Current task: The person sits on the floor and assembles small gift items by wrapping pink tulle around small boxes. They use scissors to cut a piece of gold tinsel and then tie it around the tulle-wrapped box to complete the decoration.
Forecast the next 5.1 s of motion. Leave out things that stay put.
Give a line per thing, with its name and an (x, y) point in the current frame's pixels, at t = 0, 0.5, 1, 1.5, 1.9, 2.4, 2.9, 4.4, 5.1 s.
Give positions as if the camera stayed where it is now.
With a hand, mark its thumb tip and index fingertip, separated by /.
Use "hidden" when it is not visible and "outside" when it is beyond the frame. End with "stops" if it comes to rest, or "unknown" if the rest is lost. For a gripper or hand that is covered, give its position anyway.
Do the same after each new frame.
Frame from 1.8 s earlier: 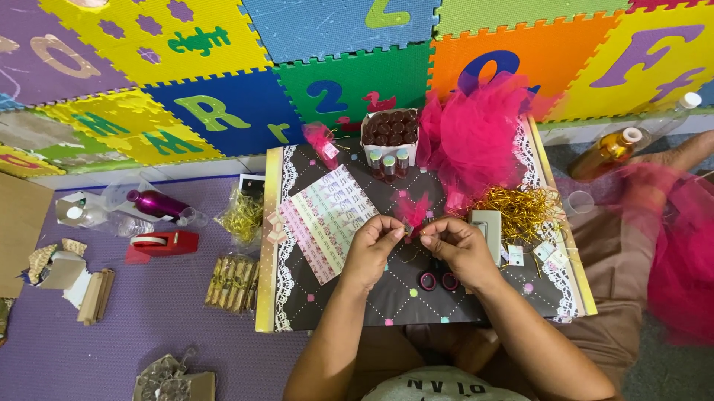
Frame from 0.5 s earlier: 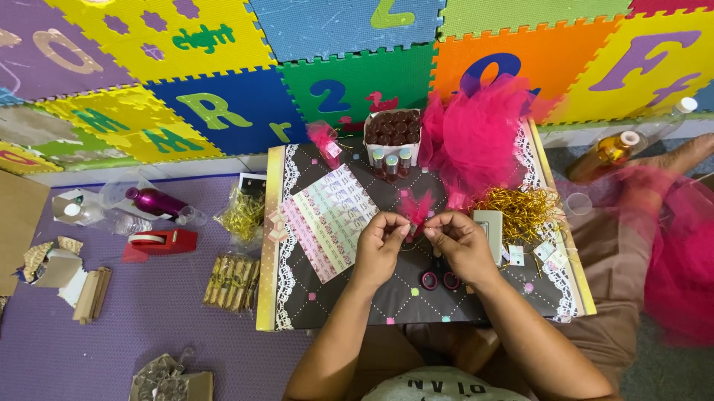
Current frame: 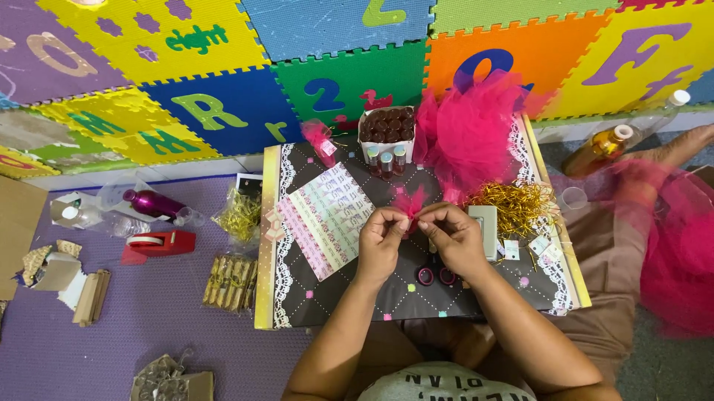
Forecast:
left hand: (408, 220)/(408, 221) (404, 219)/(402, 220) (400, 215)/(398, 213) (401, 215)/(399, 214) (404, 217)/(404, 216) (413, 221)/(413, 220) (415, 219)/(417, 218) (414, 211)/(413, 208) (423, 220)/(420, 223)
right hand: (420, 226)/(421, 222) (428, 216)/(430, 213) (428, 215)/(430, 212) (429, 217)/(431, 212) (429, 216)/(431, 212) (428, 218)/(430, 213) (427, 217)/(429, 212) (422, 220)/(421, 223) (428, 214)/(423, 215)

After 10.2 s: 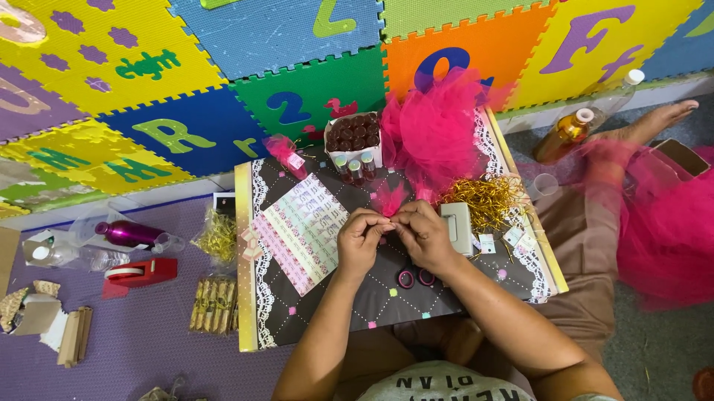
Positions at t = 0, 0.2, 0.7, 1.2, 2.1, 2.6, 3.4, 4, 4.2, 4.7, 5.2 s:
right hand: (395, 221)/(392, 220) (394, 222)/(391, 221) (395, 222)/(395, 221) (401, 222)/(396, 223) (402, 223)/(397, 227) (399, 226)/(397, 231) (399, 224)/(399, 227) (400, 228)/(394, 226) (401, 225)/(396, 227) (399, 227)/(399, 230) (399, 225)/(404, 228)

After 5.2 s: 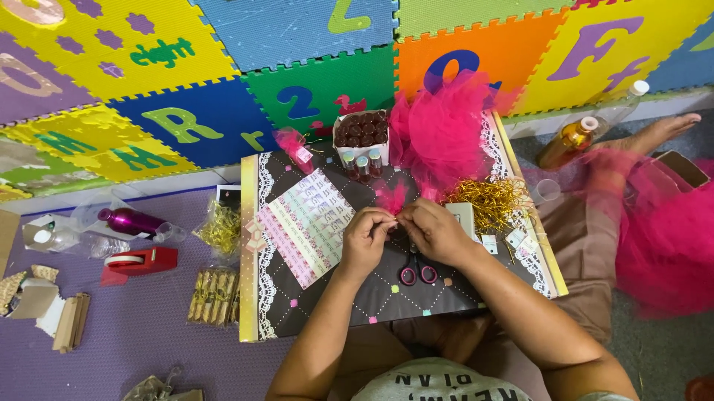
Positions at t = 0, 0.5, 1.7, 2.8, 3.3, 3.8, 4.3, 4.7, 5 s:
left hand: (395, 220)/(392, 223) (391, 217)/(392, 219) (392, 217)/(390, 217) (383, 210)/(386, 211) (384, 212)/(385, 211) (385, 214)/(385, 212) stops
right hand: (402, 221)/(407, 224) (402, 219)/(404, 222) (399, 220)/(400, 222) (399, 213)/(399, 213) (397, 219)/(399, 217) (397, 221)/(402, 216) (399, 218)/(400, 213) (401, 210)/(395, 207) (401, 213)/(395, 209)

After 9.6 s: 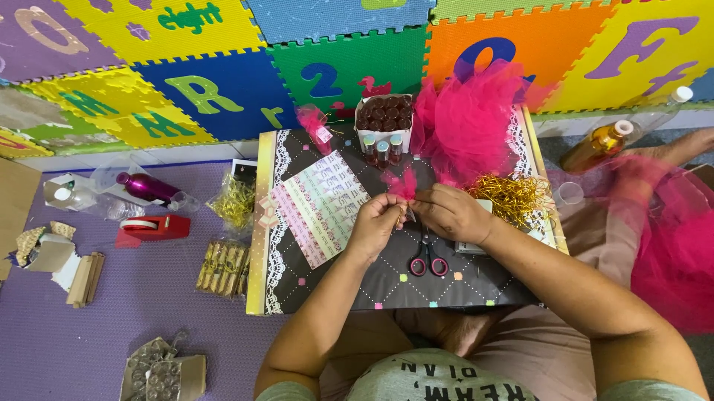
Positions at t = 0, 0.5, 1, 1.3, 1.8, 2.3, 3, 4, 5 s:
left hand: (404, 208)/(408, 203) (404, 208)/(405, 204) (399, 207)/(401, 201) (399, 205)/(401, 200) (394, 203)/(394, 199) (402, 204)/(400, 201) (406, 208)/(403, 208) (399, 211)/(399, 206) (394, 209)/(396, 206)
right hand: (419, 209)/(414, 203) (416, 211)/(415, 206) (416, 213)/(416, 208) (418, 212)/(421, 210) (423, 208)/(421, 205) (419, 218)/(419, 216) (422, 212)/(420, 208) (430, 218)/(425, 224) (435, 218)/(431, 219)

